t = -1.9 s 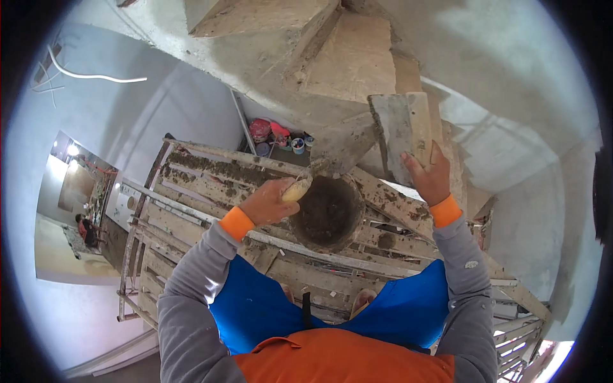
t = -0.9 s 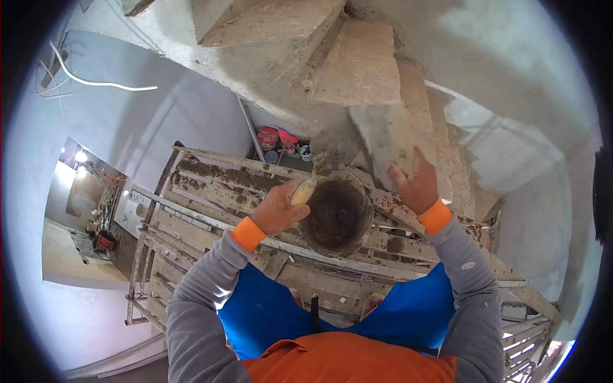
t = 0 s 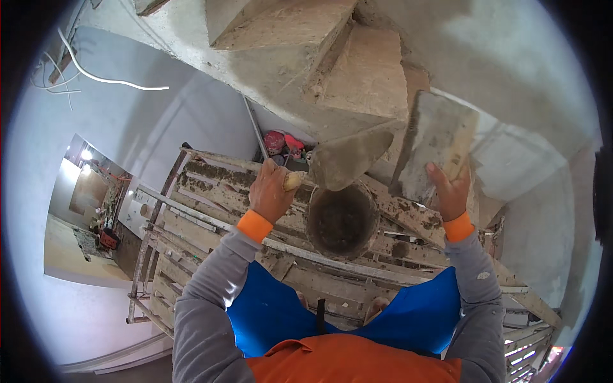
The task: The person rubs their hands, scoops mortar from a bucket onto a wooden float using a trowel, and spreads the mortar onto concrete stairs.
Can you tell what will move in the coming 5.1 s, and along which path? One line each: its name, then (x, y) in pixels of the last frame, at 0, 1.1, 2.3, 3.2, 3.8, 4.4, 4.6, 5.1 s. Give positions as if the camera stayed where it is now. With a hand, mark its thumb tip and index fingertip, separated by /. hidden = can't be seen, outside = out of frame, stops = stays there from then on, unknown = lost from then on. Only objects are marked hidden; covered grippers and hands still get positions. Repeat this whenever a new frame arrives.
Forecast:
metal trowel with wooden handle: (337, 164) (334, 167) (345, 157) (324, 181) (327, 180) (329, 171) (324, 164) (327, 163)
rectangular wooden float: (436, 148) (369, 164) (402, 140) (355, 188) (365, 179) (365, 171) (372, 172) (375, 161)
left hand: (297, 180)/(287, 168) (304, 180)/(293, 174) (310, 179)/(300, 170) (302, 186)/(300, 175) (302, 186)/(300, 174) (302, 181)/(297, 172) (295, 183)/(289, 173) (293, 185)/(288, 172)
right hand: (433, 161)/(443, 149) (385, 181)/(391, 168) (398, 153)/(407, 140) (374, 202)/(383, 182) (380, 194)/(388, 179) (378, 191)/(384, 174) (380, 197)/(387, 178) (389, 176)/(397, 160)

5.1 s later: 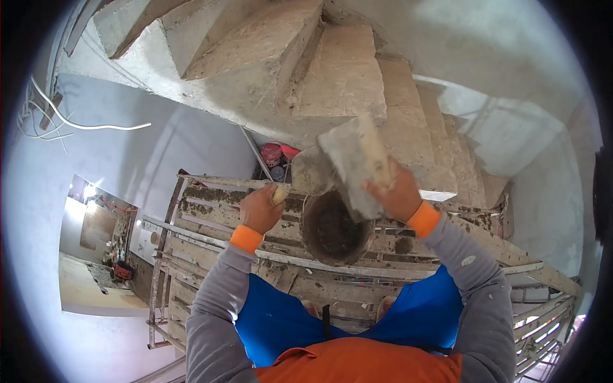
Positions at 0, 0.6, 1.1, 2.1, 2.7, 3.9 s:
metal trowel with wooden handle: (312, 172) (313, 164) (314, 156) (327, 170) (319, 178) (339, 184)
rectangular wooden float: (355, 165) (338, 179) (388, 151) (400, 148) (348, 202) (400, 162)
left hand: (281, 200)/(276, 187) (316, 217)/(314, 202) (299, 207)/(294, 201) (286, 195)/(280, 184) (287, 199)/(281, 192) (305, 202)/(300, 184)
right hand: (372, 177)/(379, 159) (365, 187)/(346, 176) (405, 173)/(402, 150) (399, 163)/(405, 151) (367, 214)/(363, 190) (391, 175)/(396, 175)

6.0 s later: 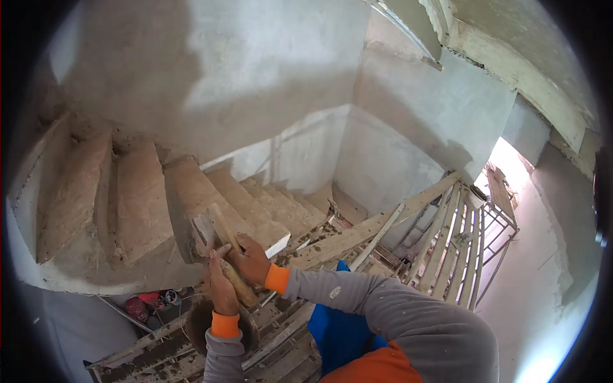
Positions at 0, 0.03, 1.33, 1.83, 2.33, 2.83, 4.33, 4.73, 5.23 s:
metal trowel with wooden handle: (206, 239) (208, 240) (195, 226) (196, 220) (215, 231) (213, 241) (195, 249) (204, 200) (225, 290)
rectangular wooden float: (215, 235) (216, 235) (186, 249) (163, 245) (134, 254) (144, 260) (131, 273) (134, 280) (96, 279)
left hand: (208, 251)/(228, 250) (210, 251)/(230, 247) (190, 265)/(195, 248) (175, 255)/(150, 250) (105, 239)/(107, 239) (121, 247)/(115, 241) (103, 249)/(104, 253) (119, 266)/(116, 254) (74, 260)/(76, 257)
right hand: (230, 248)/(228, 239) (230, 248)/(228, 239) (221, 276)/(212, 245) (229, 273)/(221, 252) (237, 253)/(239, 241) (243, 247)/(243, 241) (235, 286)/(226, 270) (232, 257)/(232, 242) (262, 302)/(255, 289)

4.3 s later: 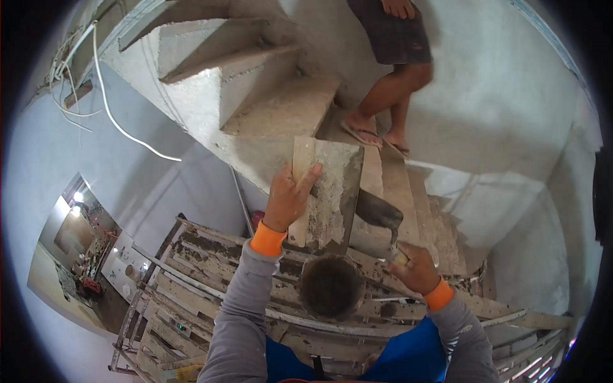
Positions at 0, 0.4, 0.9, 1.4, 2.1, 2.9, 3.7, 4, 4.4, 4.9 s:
metal trowel with wooden handle: (383, 216) (420, 187) (368, 263) (387, 223) (400, 232) (396, 225) (412, 206) (377, 258) (371, 260) (368, 245)
rectangular wooden float: (327, 195) (324, 201) (287, 177) (326, 205) (332, 200) (332, 196) (332, 199) (316, 191) (287, 198) (325, 227)
left hand: (319, 163)/(311, 166) (321, 183)/(325, 174) (280, 152)/(279, 151) (327, 181)/(325, 180) (332, 175)/(328, 175) (323, 167)/(325, 172) (327, 168)/(327, 172) (296, 153)/(303, 161) (279, 174)/(298, 171) (323, 200)/(352, 199)
right hand: (389, 265)/(392, 249) (411, 242)/(418, 232) (386, 293)/(389, 281) (398, 264)/(404, 254) (398, 271)/(404, 261) (392, 271)/(398, 257) (403, 254)/(407, 245) (396, 281)/(398, 270) (381, 283)/(391, 273) (372, 273)/(383, 261)

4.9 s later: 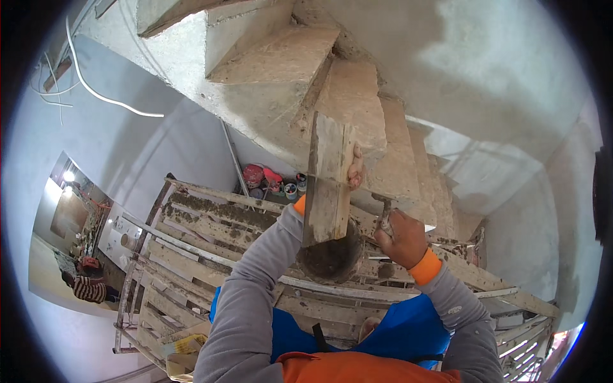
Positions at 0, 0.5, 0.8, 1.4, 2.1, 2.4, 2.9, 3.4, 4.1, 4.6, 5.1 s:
metal trowel with wooden handle: (374, 202) (416, 155) (358, 226) (344, 238) (403, 190) (410, 176) (380, 230) (399, 155) (425, 169) (429, 190) (349, 169)
rectangular wooden float: (329, 180) (339, 189) (324, 169) (330, 154) (307, 129) (339, 172) (342, 169) (382, 199) (386, 206) (353, 176) (303, 210)
left hand: (327, 149)/(360, 149) (348, 148)/(366, 164) (323, 141)/(344, 147) (313, 111)/(336, 134) (265, 93)/(298, 93) (326, 116)/(337, 123) (325, 103)/(340, 109) (374, 143)/(381, 146) (378, 146)/(387, 138) (344, 131)/(354, 123) (319, 161)/(325, 141)
right hand: (377, 233)/(389, 220) (398, 207)/(404, 198) (369, 254)/(378, 243) (380, 250)/(382, 242) (402, 234)/(400, 228) (412, 214)/(408, 212) (406, 241)/(405, 239) (403, 201)/(407, 183) (410, 206)/(417, 189) (431, 207)/(438, 195) (387, 208)/(398, 193)

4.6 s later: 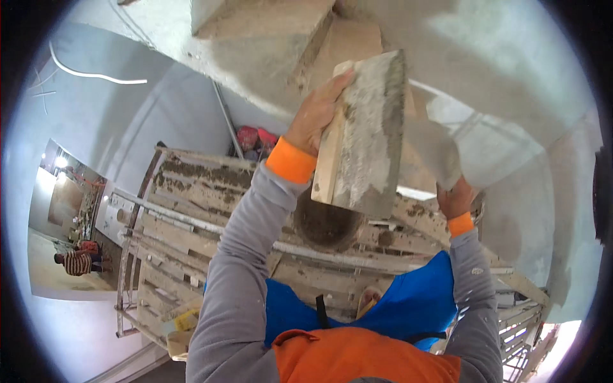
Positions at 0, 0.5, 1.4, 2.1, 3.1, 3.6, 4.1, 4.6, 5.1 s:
metal trowel with wooden handle: (439, 156) (356, 127) (358, 166) (379, 171) (406, 121) (375, 155) (372, 153) (382, 144) (381, 143)
rectangular wooden float: (362, 134) (304, 171) (241, 99) (254, 91) (281, 98) (255, 82) (278, 84) (284, 84) (293, 88)
left hand: (354, 83)/(365, 76) (322, 116)/(328, 95) (263, 68)/(258, 49) (255, 54)/(242, 32) (271, 34)/(254, 25) (263, 34)/(236, 27) (289, 40)/(261, 29) (292, 41)/(270, 36) (307, 42)/(278, 36)
right hand: (440, 175)/(448, 163) (395, 172)/(407, 156) (384, 195)/(382, 186) (398, 190)/(403, 179) (406, 178)/(413, 167) (395, 189)/(399, 181) (387, 189)/(392, 178) (392, 185)/(398, 175) (393, 187)/(398, 175)

